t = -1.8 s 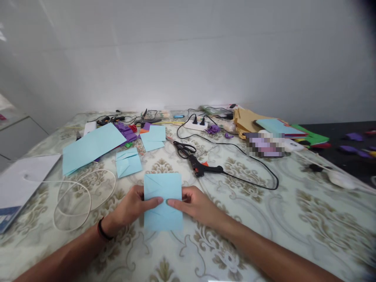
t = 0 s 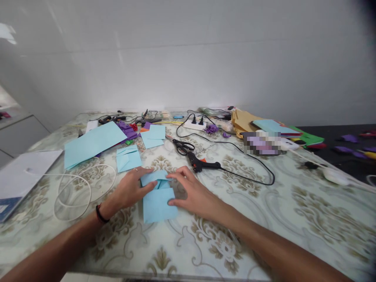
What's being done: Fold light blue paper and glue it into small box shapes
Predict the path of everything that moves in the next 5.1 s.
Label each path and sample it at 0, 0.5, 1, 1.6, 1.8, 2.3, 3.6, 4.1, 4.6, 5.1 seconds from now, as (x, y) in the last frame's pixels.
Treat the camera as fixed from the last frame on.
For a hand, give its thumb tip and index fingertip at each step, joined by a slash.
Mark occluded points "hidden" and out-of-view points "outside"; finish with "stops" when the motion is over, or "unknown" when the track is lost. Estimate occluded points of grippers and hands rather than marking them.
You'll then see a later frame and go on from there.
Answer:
folded light blue paper box: (159, 196) (158, 201) (154, 196) (159, 206) (160, 211) (159, 184) (161, 187) (162, 195) (166, 190) (166, 184)
left hand: (155, 182)/(154, 171) (153, 174)/(153, 178) (142, 167)/(143, 164) (141, 184)/(157, 185) (141, 187)/(158, 189) (137, 181)/(149, 166) (157, 201)/(159, 168) (161, 211)/(165, 179) (157, 205)/(165, 180) (155, 184)/(153, 179)
right hand: (169, 204)/(165, 179) (164, 225)/(157, 198) (171, 210)/(167, 214) (175, 231)/(178, 223) (170, 259)/(185, 240) (175, 189)/(181, 192) (170, 195)/(169, 182) (164, 213)/(156, 193) (174, 183)/(173, 183) (185, 169)/(185, 175)

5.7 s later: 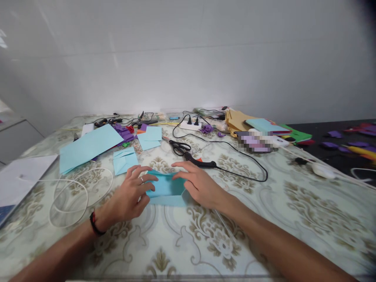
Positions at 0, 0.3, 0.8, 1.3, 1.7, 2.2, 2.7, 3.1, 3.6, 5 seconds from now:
folded light blue paper box: (166, 188) (166, 190) (166, 187) (166, 188) (165, 188) (165, 187) (164, 187) (163, 184) (162, 174) (164, 177)
left hand: (144, 192)/(154, 194) (147, 198)/(162, 192) (151, 190)/(156, 191) (144, 198)/(158, 205) (153, 204)/(156, 208) (155, 202)/(162, 191) (152, 204)/(154, 164) (151, 198)/(153, 162) (152, 190)/(146, 153) (154, 192)/(157, 163)
right hand: (185, 180)/(173, 182) (183, 182)/(170, 180) (174, 182)/(169, 176) (181, 183)/(169, 174) (180, 181)/(170, 174) (178, 180)/(169, 171) (172, 201)/(168, 161) (175, 202)/(170, 156) (174, 189)/(180, 145) (170, 196)/(167, 161)

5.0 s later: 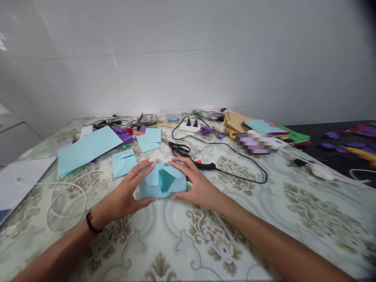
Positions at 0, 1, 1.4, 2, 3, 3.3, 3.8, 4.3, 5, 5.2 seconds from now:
folded light blue paper box: (163, 180) (161, 190) (161, 190) (172, 176) (172, 206) (176, 206) (171, 186) (171, 179) (173, 172) (173, 173)
folded light blue paper box: (124, 163) (124, 163) (124, 163) (125, 162) (130, 168) (141, 182) (144, 181) (142, 172) (141, 175) (143, 176)
left hand: (153, 195)/(156, 166) (153, 186)/(151, 183) (154, 188)/(148, 185) (127, 168)/(121, 162) (126, 166)/(121, 157) (128, 162)/(122, 159) (142, 176)/(139, 168) (139, 168)/(132, 158) (145, 174)/(143, 169) (147, 176)/(144, 174)
right hand: (170, 199)/(166, 163) (169, 194)/(168, 188) (168, 193)/(167, 192) (180, 179)/(178, 158) (182, 197)/(167, 198) (174, 195)/(170, 195) (176, 181)/(167, 179) (177, 177)/(167, 173) (180, 174)/(170, 170) (181, 175)/(169, 170)

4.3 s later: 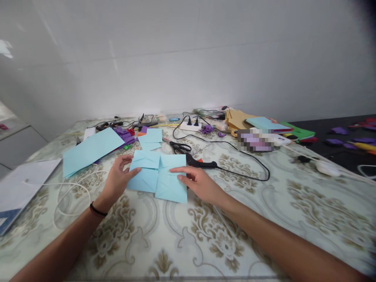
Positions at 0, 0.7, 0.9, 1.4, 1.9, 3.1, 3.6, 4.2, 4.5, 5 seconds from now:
folded light blue paper box: (172, 178) (174, 170) (174, 172) (173, 170) (173, 167) (170, 174) (175, 167) (179, 169) (177, 172) (178, 174)
folded light blue paper box: (144, 171) (142, 174) (145, 175) (143, 173) (145, 172) (142, 178) stops
left hand: (141, 167)/(133, 158) (146, 173)/(144, 169) (148, 175)/(146, 173) (148, 174)/(150, 172) (149, 176)/(151, 173) (148, 179)/(153, 180) (146, 183)/(151, 178) (138, 165)/(141, 169) (143, 172)/(141, 180) (147, 177)/(148, 175)
right hand: (178, 176)/(168, 172) (181, 172)/(172, 169) (182, 173)/(171, 169) (182, 173)/(170, 169) (181, 174)/(169, 170) (177, 184)/(162, 179) (178, 178)/(173, 177) (181, 171)/(189, 142) (177, 175)/(177, 164) (177, 177)/(176, 167)

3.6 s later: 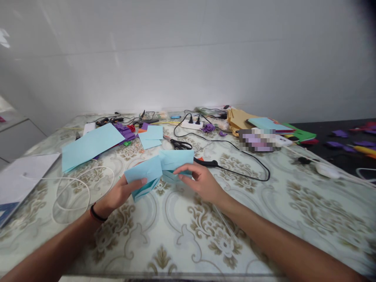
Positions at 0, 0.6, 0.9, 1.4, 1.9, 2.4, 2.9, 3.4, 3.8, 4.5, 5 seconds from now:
folded light blue paper box: (176, 164) (180, 167) (178, 170) (179, 171) (179, 171) (179, 172) (179, 171) (177, 173) (179, 180) (182, 188) (179, 171)
left hand: (146, 180)/(151, 174) (138, 162)/(141, 166) (143, 168)/(141, 176) (147, 173)/(148, 171) (147, 173)/(148, 169) (151, 178)/(153, 168) (150, 178)/(150, 164) (148, 177)/(144, 177) (147, 177)/(143, 174) (149, 178)/(146, 166) (148, 174)/(146, 170)
right hand: (179, 175)/(174, 174) (182, 169)/(191, 139) (178, 172)/(178, 162) (178, 175)/(177, 165) (179, 173)/(178, 163) (177, 174)/(175, 167) (178, 171)/(176, 166) (175, 182)/(174, 169) (177, 176)/(175, 152) (177, 181)/(172, 179) (180, 169)/(176, 169)

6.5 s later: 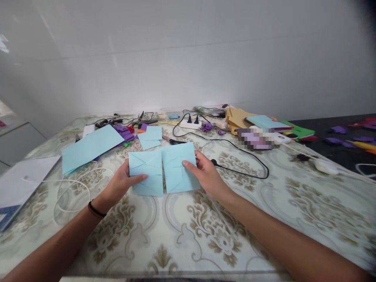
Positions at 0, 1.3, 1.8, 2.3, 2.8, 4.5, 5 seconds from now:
folded light blue paper box: (180, 168) (176, 170) (175, 174) (172, 188) (169, 188) (162, 193) (161, 189)
folded light blue paper box: (146, 173) (143, 168) (147, 174) (164, 186) (163, 183) (129, 159) (127, 171)
left hand: (148, 175)/(144, 159) (149, 175)/(150, 164) (155, 184)/(159, 173) (170, 217)/(160, 174) (159, 202)/(156, 186) (124, 154)/(130, 162) (103, 155)/(96, 149)
right hand: (183, 161)/(183, 157) (178, 168)/(175, 166) (174, 172)/(169, 178) (159, 217)/(154, 171) (162, 200)/(159, 195) (181, 183)/(170, 182) (176, 186)/(166, 176)

